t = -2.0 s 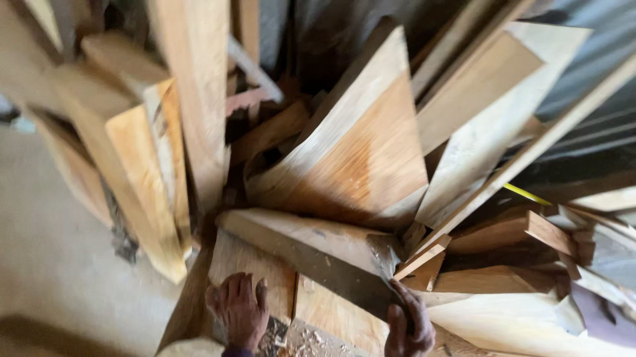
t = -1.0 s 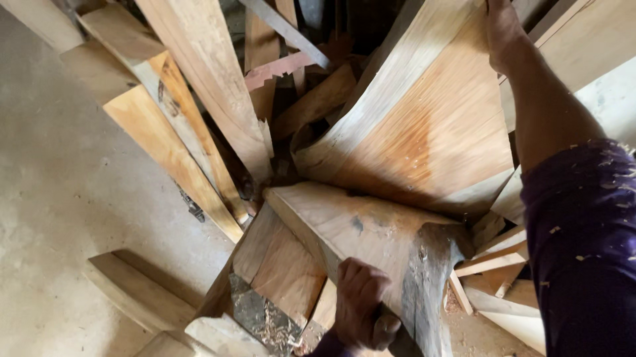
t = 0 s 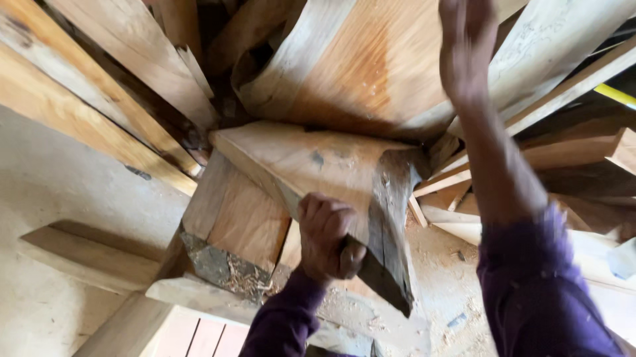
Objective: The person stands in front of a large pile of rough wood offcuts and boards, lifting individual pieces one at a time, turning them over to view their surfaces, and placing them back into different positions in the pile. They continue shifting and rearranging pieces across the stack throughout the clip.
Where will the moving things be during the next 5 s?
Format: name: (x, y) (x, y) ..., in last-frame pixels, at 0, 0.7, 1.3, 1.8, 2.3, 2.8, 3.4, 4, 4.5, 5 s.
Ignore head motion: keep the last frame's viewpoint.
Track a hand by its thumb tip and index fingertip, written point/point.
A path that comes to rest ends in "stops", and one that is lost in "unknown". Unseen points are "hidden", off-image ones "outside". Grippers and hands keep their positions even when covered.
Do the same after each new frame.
large slab with dark sawn end: (333, 186) (303, 245) (322, 155) (296, 169) stops
narrow block with dark end grain: (237, 233) (237, 233) (237, 233) (237, 233) (236, 223) (240, 210) (254, 193) (252, 172) (263, 170) (265, 184)
thick golden slab with shavings on its end: (343, 293) (343, 293) (343, 293) (343, 293) (361, 270) (368, 274) (392, 281) (368, 243) (378, 236) (407, 199)
wide live-edge slab with dark knot: (234, 305) (234, 305) (241, 322) (238, 316) (250, 300) (266, 281) (266, 285) (243, 298) (251, 294) (252, 279)
left hand: (361, 245)/(353, 216) (328, 239)/(298, 210) (219, 284)/(183, 274) (215, 287)/(184, 277) (196, 273)/(165, 265) (187, 250)/(171, 250) (187, 233)/(167, 232) (182, 244)/(154, 240) (184, 255)/(164, 252) (182, 258)/(168, 257)

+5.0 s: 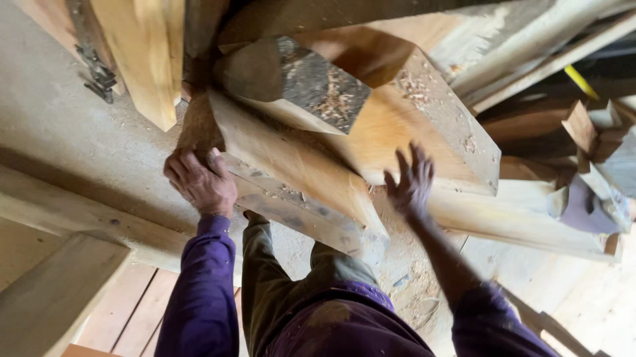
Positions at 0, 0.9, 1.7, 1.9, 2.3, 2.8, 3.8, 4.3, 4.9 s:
wide live-edge slab with dark knot: (288, 178) (320, 159) (306, 186) (296, 186) (283, 203) (273, 222) (254, 220) (251, 230) (259, 224)
left hand: (213, 147)/(193, 147) (236, 88)/(223, 89) (254, 140)/(232, 120) (227, 127)/(199, 120) (214, 172)/(185, 176) (204, 205)/(186, 203) (173, 203)/(139, 204) (175, 205)/(130, 199) (172, 204)/(144, 201)
right hand: (383, 168)/(399, 144) (424, 173)/(401, 179) (402, 224)/(375, 226) (393, 234)/(371, 234) (369, 250)/(357, 252) (337, 256)/(320, 257) (321, 267)/(306, 271) (320, 274)/(303, 285) (320, 272)/(311, 273)

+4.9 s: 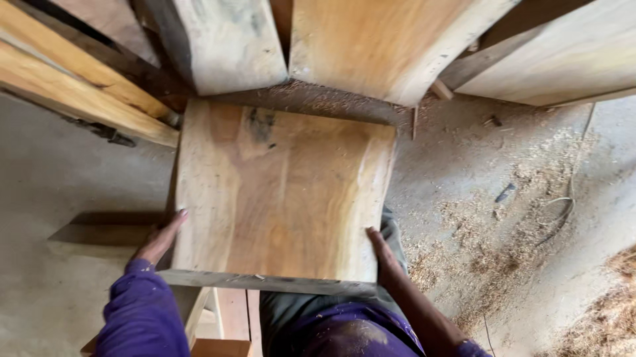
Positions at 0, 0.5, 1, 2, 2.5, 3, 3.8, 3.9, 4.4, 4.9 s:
wide live-edge slab with dark knot: (280, 196) (269, 191) (273, 190) (258, 186) (256, 188) (260, 185) (272, 191) (273, 188) (280, 190) (285, 194)
left hand: (185, 212)/(172, 215) (155, 205)/(159, 209) (141, 165)/(168, 191) (138, 168)/(165, 184) (137, 181)/(163, 199) (136, 179)/(160, 196) (121, 152)/(139, 181) (121, 146)/(138, 176) (117, 162)/(142, 185) (116, 171)/(127, 188)
right hand: (366, 227)/(364, 227) (381, 213)/(372, 216) (391, 173)/(381, 179) (384, 173)/(368, 183) (386, 182)/(367, 192) (383, 178)/(361, 190) (391, 187)/(391, 180) (383, 190)/(387, 187) (386, 187)/(387, 190) (384, 186)/(382, 191)

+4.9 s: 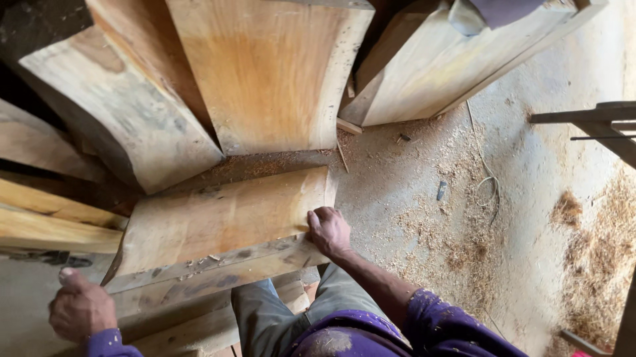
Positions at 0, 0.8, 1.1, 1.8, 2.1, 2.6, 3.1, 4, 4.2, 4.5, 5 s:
thick golden slab with shavings on its end: (270, 71) (270, 71) (270, 71) (270, 71) (270, 71) (271, 71) (271, 72) (264, 168) (261, 177) (269, 200) (279, 203)
wide live-edge slab with dark knot: (221, 238) (264, 227) (246, 227) (242, 239) (238, 239) (233, 246) (234, 243) (265, 244) stops
left hand: (72, 274)/(85, 290) (179, 240)/(180, 249) (188, 245)/(186, 250) (192, 278)/(186, 278) (195, 294)/(189, 293) (204, 317)/(191, 315) (202, 317)/(189, 312) (156, 154)/(173, 163) (186, 155)/(191, 166) (197, 191)/(209, 197) (210, 206)/(214, 218)
right hand: (310, 213)/(313, 218) (305, 216)/(309, 218) (311, 220)/(312, 221) (311, 228)/(315, 220) (311, 117)/(317, 98) unknown

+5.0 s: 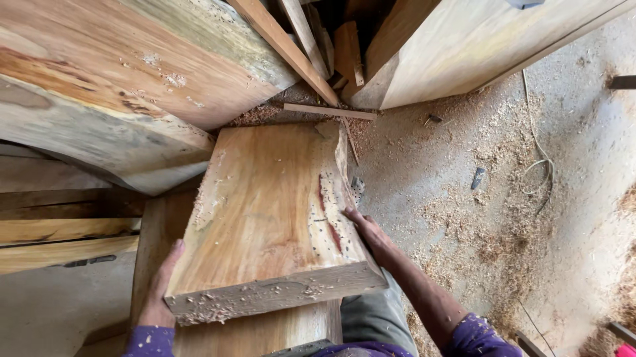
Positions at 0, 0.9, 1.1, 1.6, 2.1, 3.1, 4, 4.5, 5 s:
thick golden slab with shavings on its end: (273, 220) (320, 240) (323, 238) (356, 228) (355, 213) (392, 212) (384, 213) (364, 228) (387, 211)
left hand: (182, 246)/(196, 249) (264, 294)/(266, 296) (274, 295)/(276, 292) (315, 241)/(310, 245) (319, 207)/(307, 210) (338, 238)/(340, 247) (330, 227)/(329, 233) (319, 235)/(315, 247) (346, 214)/(332, 209)
right hand: (350, 210)/(355, 222) (407, 217)/(393, 232) (416, 222)/(407, 226) (443, 252)/(426, 261) (430, 239)/(398, 248) (472, 216)/(457, 229) (450, 229)/(430, 253) (437, 256)/(415, 265) (460, 232)/(438, 245)

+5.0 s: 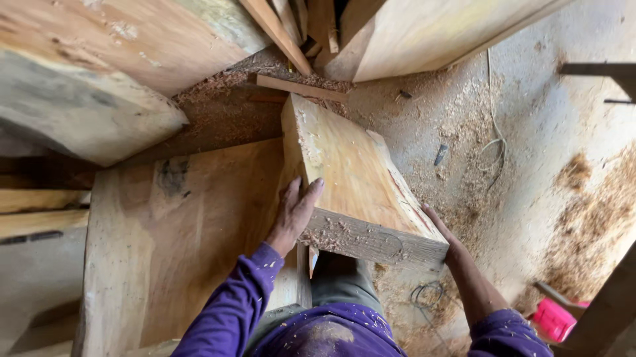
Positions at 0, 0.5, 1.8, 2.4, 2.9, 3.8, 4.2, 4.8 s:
narrow block with dark end grain: (84, 107) (84, 107) (84, 107) (84, 107) (84, 107) (56, 96) (43, 91) (123, 204)
thick golden slab with shavings on its end: (356, 183) (365, 183) (429, 132) (431, 40) (420, 36) stops
left hand: (317, 181)/(302, 177) (303, 195)/(303, 188) (375, 108)/(362, 125) (409, 16)/(394, 42) (252, 190)/(250, 187) unknown
right hand: (423, 200)/(402, 213) (425, 193)/(407, 222) (548, 100)/(508, 124) outside/(585, 18) (480, 52)/(491, 58) (189, 193)/(197, 183) (103, 118)/(143, 132) (96, 167)/(107, 182)

